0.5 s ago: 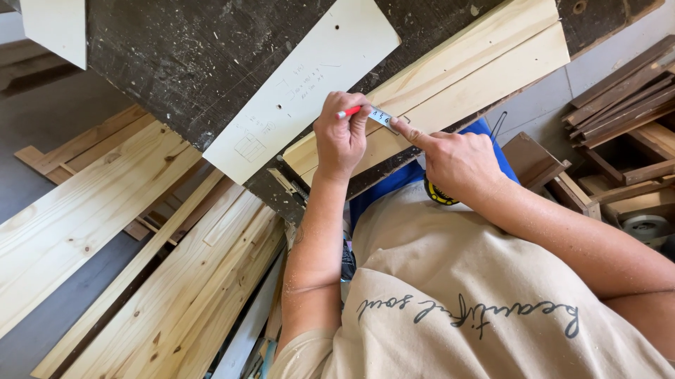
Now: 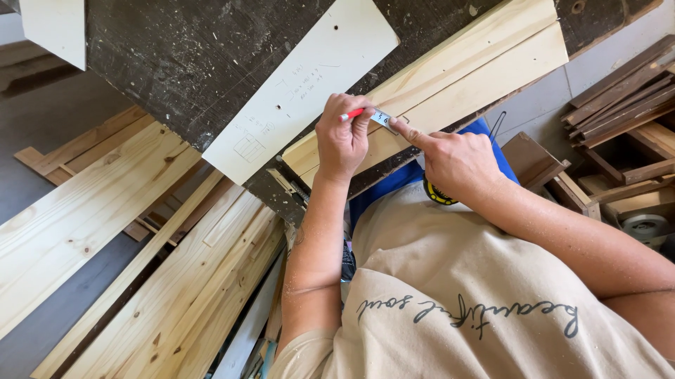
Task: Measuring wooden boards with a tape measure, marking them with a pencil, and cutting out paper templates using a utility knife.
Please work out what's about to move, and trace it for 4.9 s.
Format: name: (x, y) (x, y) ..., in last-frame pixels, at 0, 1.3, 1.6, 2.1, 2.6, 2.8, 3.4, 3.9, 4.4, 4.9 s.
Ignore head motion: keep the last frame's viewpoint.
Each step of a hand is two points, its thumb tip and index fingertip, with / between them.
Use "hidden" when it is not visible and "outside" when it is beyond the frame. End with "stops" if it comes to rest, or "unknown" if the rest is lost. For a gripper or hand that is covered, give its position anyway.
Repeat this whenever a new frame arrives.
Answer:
red pencil: (354, 113) (313, 214) (289, 218) (272, 220) (401, 163) (396, 182) (342, 164) (347, 137) (339, 132) (340, 136)
yellow and black tape measure: (439, 189) (456, 218) (503, 187) (586, 109) (442, 197) (420, 204) (347, 205) (334, 157) (331, 156) (328, 159)
left hand: (375, 110)/(374, 109) (340, 204)/(331, 206) (307, 202)/(297, 207) (288, 194)/(272, 199) (451, 165)/(421, 140) (419, 167)/(415, 168) (338, 173)/(348, 172) (353, 145)/(343, 132) (346, 136)/(335, 133) (338, 128)/(327, 133)
right hand: (430, 146)/(394, 122) (420, 196)/(382, 175) (465, 164)/(464, 151) (528, 86)/(532, 87) (452, 147)/(436, 154) (463, 114)/(450, 120) (575, 15)/(561, 7) outside outside outside

